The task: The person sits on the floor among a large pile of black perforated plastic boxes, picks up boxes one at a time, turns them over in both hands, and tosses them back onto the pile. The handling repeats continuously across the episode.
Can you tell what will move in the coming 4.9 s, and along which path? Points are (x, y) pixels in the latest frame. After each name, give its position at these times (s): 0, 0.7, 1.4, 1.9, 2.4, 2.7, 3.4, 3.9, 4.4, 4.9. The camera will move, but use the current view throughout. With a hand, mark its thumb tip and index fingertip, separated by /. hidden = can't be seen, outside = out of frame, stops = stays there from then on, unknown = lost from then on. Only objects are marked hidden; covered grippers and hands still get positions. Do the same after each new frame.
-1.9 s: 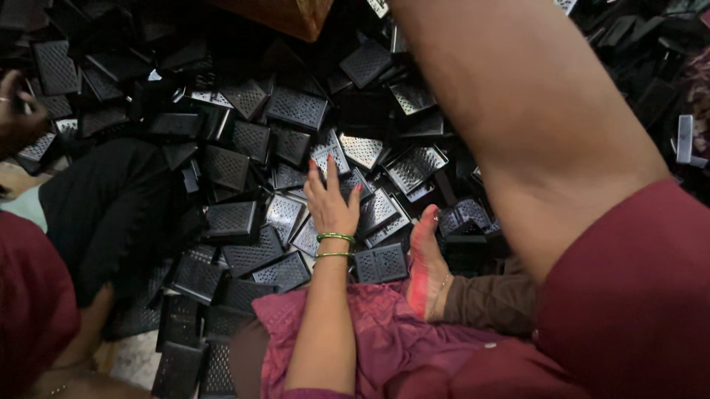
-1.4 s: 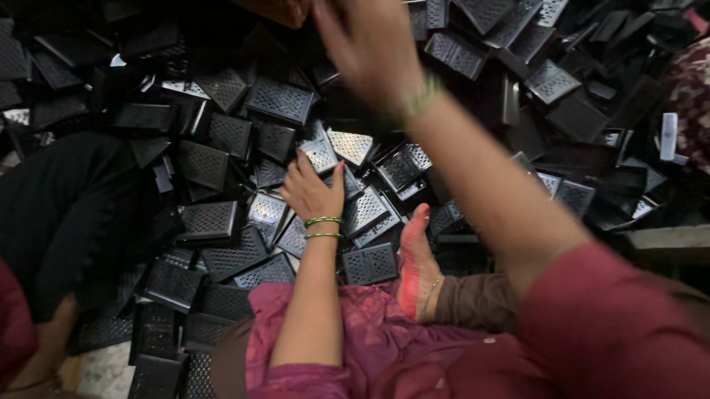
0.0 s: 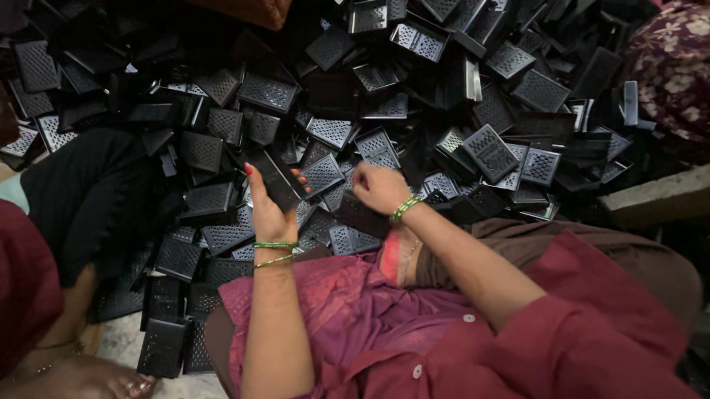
black perforated box half: (277, 180) (291, 170) (301, 162) (303, 160) (297, 159) (298, 164) (308, 175) (291, 125) hidden hidden
black perforated box half: (362, 213) (329, 168) (322, 168) (339, 172) (313, 166) (315, 165) (314, 170) (297, 121) hidden hidden
left hand: (245, 169)/(283, 165) (271, 152)/(295, 148) (311, 163)/(294, 156) (315, 161)/(295, 151) (289, 160)/(309, 150) (288, 162)/(309, 148) (292, 167)/(303, 171) (269, 158)/(287, 163) (341, 239)/(315, 204) (332, 234)/(318, 206)
right hand: (360, 185)/(362, 180) (353, 158)/(349, 145) (332, 152)/(313, 155) (343, 148)/(329, 154) (310, 178)/(317, 142) (314, 173)/(316, 141) (328, 164)/(334, 155) (317, 120)/(321, 101) unknown

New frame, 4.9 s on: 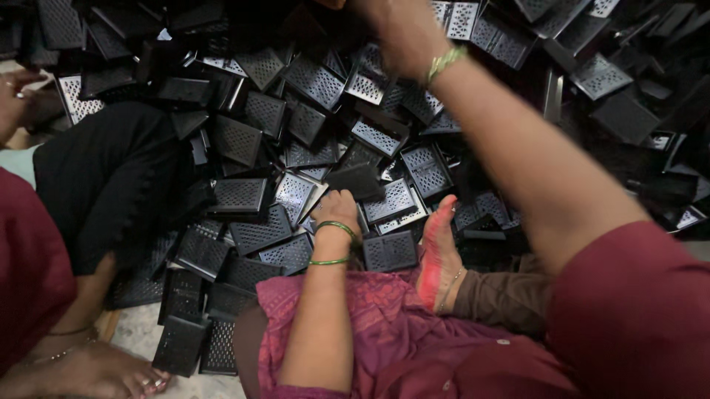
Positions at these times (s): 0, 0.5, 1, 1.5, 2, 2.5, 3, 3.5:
black perforated box half: (354, 181) (341, 169) (298, 164) (322, 170) (347, 182) (336, 176) (354, 175) (358, 167)
black perforated box half: hidden (394, 113) (363, 254) stops
black perforated box half: (315, 83) (315, 83) (311, 69) (372, 149) (368, 176) (369, 173) (372, 171) (377, 165)
left hand: (355, 232)/(344, 201) (349, 176)/(322, 148) (275, 152)/(301, 146) (299, 145)/(325, 141) (333, 155)/(354, 152) (322, 150)/(342, 145) (338, 161)/(366, 151) (341, 165)/(368, 155)
right hand: (385, 56)/(351, 26) (406, 146)/(409, 109) (307, 92)/(321, 60) (364, 151)/(370, 123) (355, 170)/(369, 137) (352, 173)/(368, 136) (355, 165)/(368, 133) (353, 164)/(368, 133)

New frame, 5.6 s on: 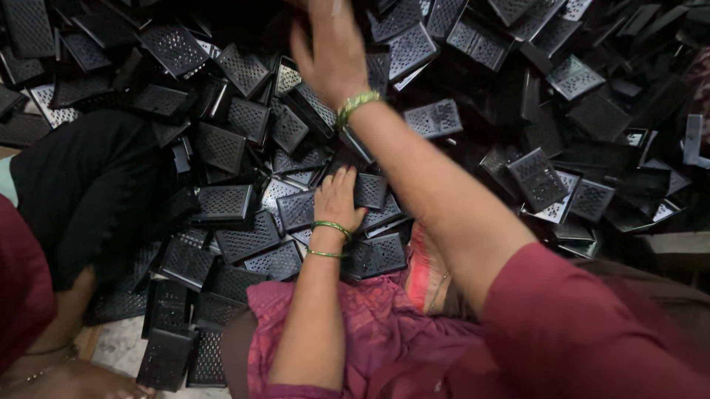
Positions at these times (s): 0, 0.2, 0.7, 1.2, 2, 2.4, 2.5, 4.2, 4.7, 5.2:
black perforated box half: hidden hidden (349, 182) (328, 178) (363, 165) (376, 168) (375, 168) (347, 158) hidden hidden
black perforated box half: hidden hidden (422, 155) (412, 228) (381, 175) (390, 170) (389, 170) (355, 156) hidden hidden
left hand: (366, 214)/(351, 167) (365, 219)/(349, 181) (367, 181)/(341, 179) (316, 177)/(311, 183) (361, 168)/(360, 152) (375, 175)/(372, 149) (377, 176)/(373, 148) (314, 154)/(315, 159) (291, 197)/(278, 193) (306, 201)/(293, 199)

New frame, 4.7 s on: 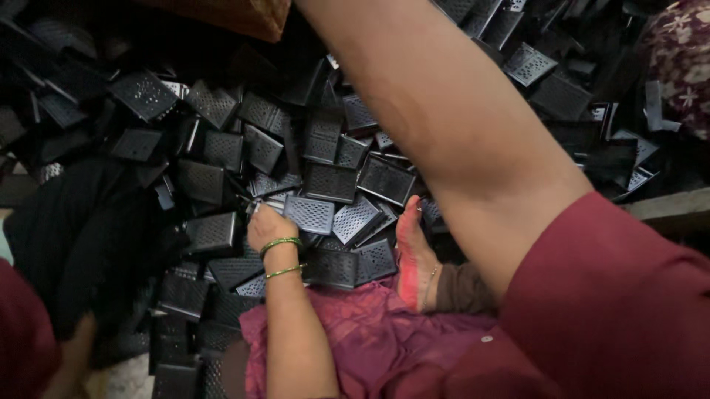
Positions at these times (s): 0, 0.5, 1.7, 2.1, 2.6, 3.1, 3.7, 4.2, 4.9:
black perforated box half: (308, 214) (316, 215) (335, 179) (359, 184) (347, 198) (350, 203) (347, 193) (357, 201) (329, 172)
black perforated box half: hidden hidden (410, 258) (423, 215) (373, 201) (365, 199) (359, 189) (363, 199) (337, 169)
left hand: (283, 216)/(270, 214) (297, 218)/(284, 218) (333, 194)/(327, 191) (328, 182)/(340, 178) (335, 185)/(321, 183) (333, 182)/(352, 178) (324, 183)/(360, 172) (333, 183)/(346, 185) (292, 168)/(314, 174)

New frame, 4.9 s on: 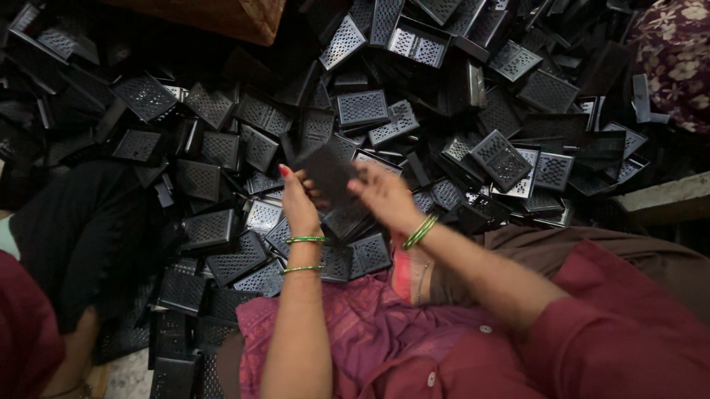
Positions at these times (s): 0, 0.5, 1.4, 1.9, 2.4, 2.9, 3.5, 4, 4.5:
black perforated box half: hidden (328, 189) (302, 158) (307, 196) (288, 186) (308, 189) (313, 188) (316, 189) (324, 189)
black perforated box half: hidden hidden hidden hidden (376, 132) (322, 183) (323, 183) (325, 182) (328, 186)
left hand: (289, 168)/(312, 175) (368, 235)/(338, 198) (296, 161)/(313, 167) (295, 167)/(322, 173) (251, 168)/(290, 154) (288, 169)/(301, 153) (298, 171)/(309, 151) (289, 174)/(316, 156) (304, 173)/(318, 174)

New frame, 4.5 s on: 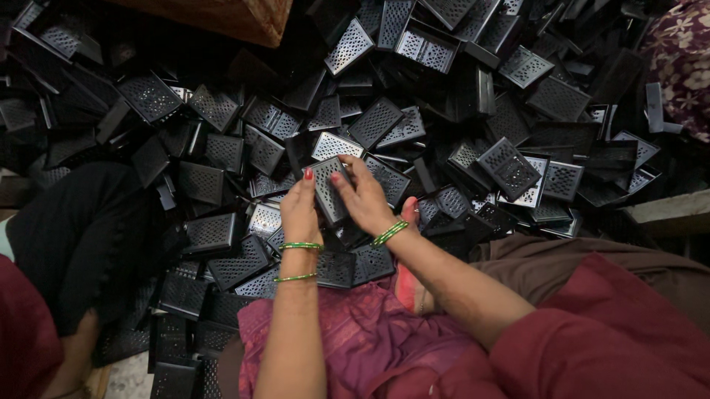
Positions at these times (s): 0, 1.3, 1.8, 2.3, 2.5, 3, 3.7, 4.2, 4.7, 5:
black perforated box half: hidden hidden hidden hidden hidden hidden hidden (337, 188) (317, 181) (298, 159)
left hand: (307, 175)/(322, 176) (297, 173)/(329, 159) (304, 174)/(328, 162) (303, 174)/(327, 161) (302, 172)/(329, 161) (301, 176)/(325, 164) (301, 172)/(308, 182) (355, 210)/(333, 193) (328, 190)/(314, 190) (311, 170)/(289, 172)
right hand: (335, 176)/(342, 157) (331, 202)/(329, 162) (331, 202)/(333, 167) (328, 202)/(327, 165) (331, 200)/(327, 165) (328, 203)/(328, 164) (335, 174)/(339, 172) unknown

